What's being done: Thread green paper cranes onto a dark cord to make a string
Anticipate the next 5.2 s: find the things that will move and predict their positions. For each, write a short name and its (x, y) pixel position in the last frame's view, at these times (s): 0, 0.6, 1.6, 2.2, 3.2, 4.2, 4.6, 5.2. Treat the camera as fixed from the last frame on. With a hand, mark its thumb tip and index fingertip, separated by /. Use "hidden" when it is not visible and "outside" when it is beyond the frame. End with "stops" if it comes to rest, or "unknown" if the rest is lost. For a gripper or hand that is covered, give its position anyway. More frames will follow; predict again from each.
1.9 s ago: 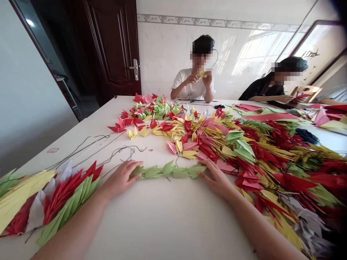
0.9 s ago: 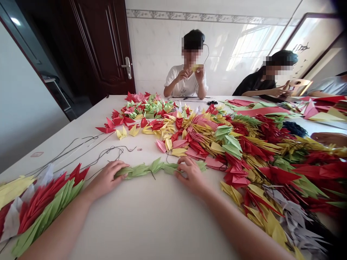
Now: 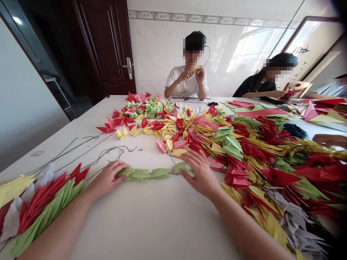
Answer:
string of green paper cranes: (156, 173) (153, 170) (151, 169) (161, 184) (155, 190) (152, 182) (154, 181) (152, 176)
loose dark cord: (172, 160) (172, 160) (172, 160) (172, 160) (182, 167) (204, 167) stops
left hand: (128, 174)/(131, 167) (117, 166)/(118, 161) (115, 164)/(116, 160) (140, 155)/(142, 151) (164, 183)/(155, 185) (143, 152)/(139, 149) (138, 147)/(138, 151) (139, 147)/(141, 144)
right hand: (182, 170)/(178, 158) (193, 173)/(189, 168) (185, 164)/(179, 159) (177, 178)/(172, 184) (186, 165)/(185, 168) (149, 144)/(146, 143) (159, 140)/(157, 142) (143, 153)/(144, 150)

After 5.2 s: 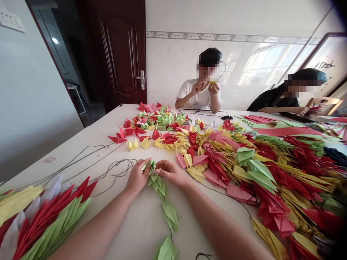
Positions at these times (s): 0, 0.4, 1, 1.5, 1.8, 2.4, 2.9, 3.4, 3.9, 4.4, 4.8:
left hand: (151, 163)/(153, 159) (152, 163)/(155, 161) (155, 164)/(153, 163) (154, 164)/(152, 167) (156, 166)/(153, 170) stops
right hand: (156, 171)/(155, 167) (158, 166)/(159, 171) (158, 166)/(160, 170) (160, 166)/(162, 168) (160, 165)/(162, 167) (159, 165)/(163, 169) (159, 164)/(163, 168) (159, 165)/(163, 169) (156, 171)/(158, 173) (157, 172)/(159, 171) (158, 171)/(160, 171)

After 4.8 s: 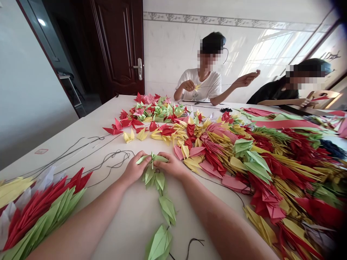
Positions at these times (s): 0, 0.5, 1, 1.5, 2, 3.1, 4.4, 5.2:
left hand: (151, 156)/(148, 161) (149, 155)/(147, 161) (151, 156)/(149, 160) (143, 152)/(140, 159) (144, 152)/(141, 159) (146, 153)/(144, 157) (146, 158)/(147, 155) (147, 159)/(148, 155)
right hand: (153, 162)/(156, 162) (154, 159)/(157, 161) (155, 155)/(157, 159) (145, 181)/(153, 171) (152, 171)/(148, 168) (154, 162)/(151, 155) (157, 159)/(156, 157) (160, 157)/(158, 156)

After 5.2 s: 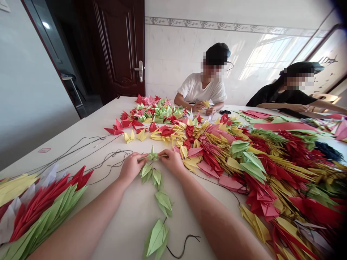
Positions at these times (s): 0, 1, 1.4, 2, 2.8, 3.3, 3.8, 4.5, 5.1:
left hand: (147, 159)/(148, 154) (141, 156)/(143, 154) (138, 154)/(141, 151) (142, 154)/(142, 149) (145, 153)/(144, 158) (145, 155)/(141, 160) (149, 156)/(143, 159) (149, 157)/(142, 161) (148, 156)/(139, 161)
right hand: (159, 157)/(158, 155) (163, 154)/(160, 152) (143, 178)/(144, 163) (156, 160)/(157, 161) (156, 159)/(159, 161) (157, 162)/(159, 165) (154, 161)/(156, 164) (154, 154)/(157, 161) (150, 163)/(153, 166)

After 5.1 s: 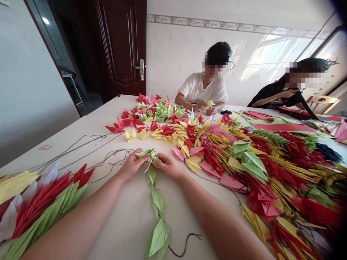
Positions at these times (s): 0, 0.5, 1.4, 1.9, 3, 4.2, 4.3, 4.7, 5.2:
left hand: (150, 154)/(141, 160) (151, 157)/(143, 160) (148, 153)/(143, 151) (152, 164)/(154, 157) (150, 157)/(151, 153) (147, 154)/(149, 145) (147, 154)/(150, 146) (148, 154)/(149, 148) (147, 155)/(150, 149)
right hand: (152, 162)/(155, 164) (154, 157)/(153, 161) (159, 158)/(156, 157) (159, 163)/(157, 160) (164, 154)/(163, 156) (153, 171)/(156, 164) (158, 166)/(157, 168) (155, 178)/(157, 165) (161, 166)/(159, 165)

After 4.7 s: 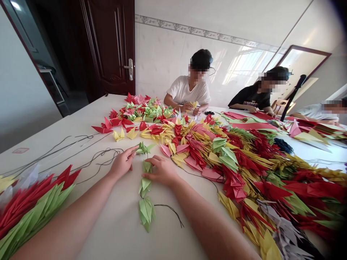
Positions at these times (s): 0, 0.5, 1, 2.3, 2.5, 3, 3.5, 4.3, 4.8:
left hand: (136, 153)/(138, 147) (136, 153)/(139, 148) (143, 157)/(140, 157) (147, 165)/(148, 172) (149, 169)/(149, 170) (144, 158)/(142, 164) (143, 157)/(143, 163) (147, 161)/(141, 166) (146, 160)/(142, 166)
right hand: (144, 175)/(145, 163) (149, 164)/(147, 163) (156, 156)/(155, 158) (152, 157)/(153, 161) (151, 158)/(152, 162) (151, 161)/(154, 164) (151, 159)/(151, 162) (149, 160)/(152, 163) (150, 159)/(155, 162)

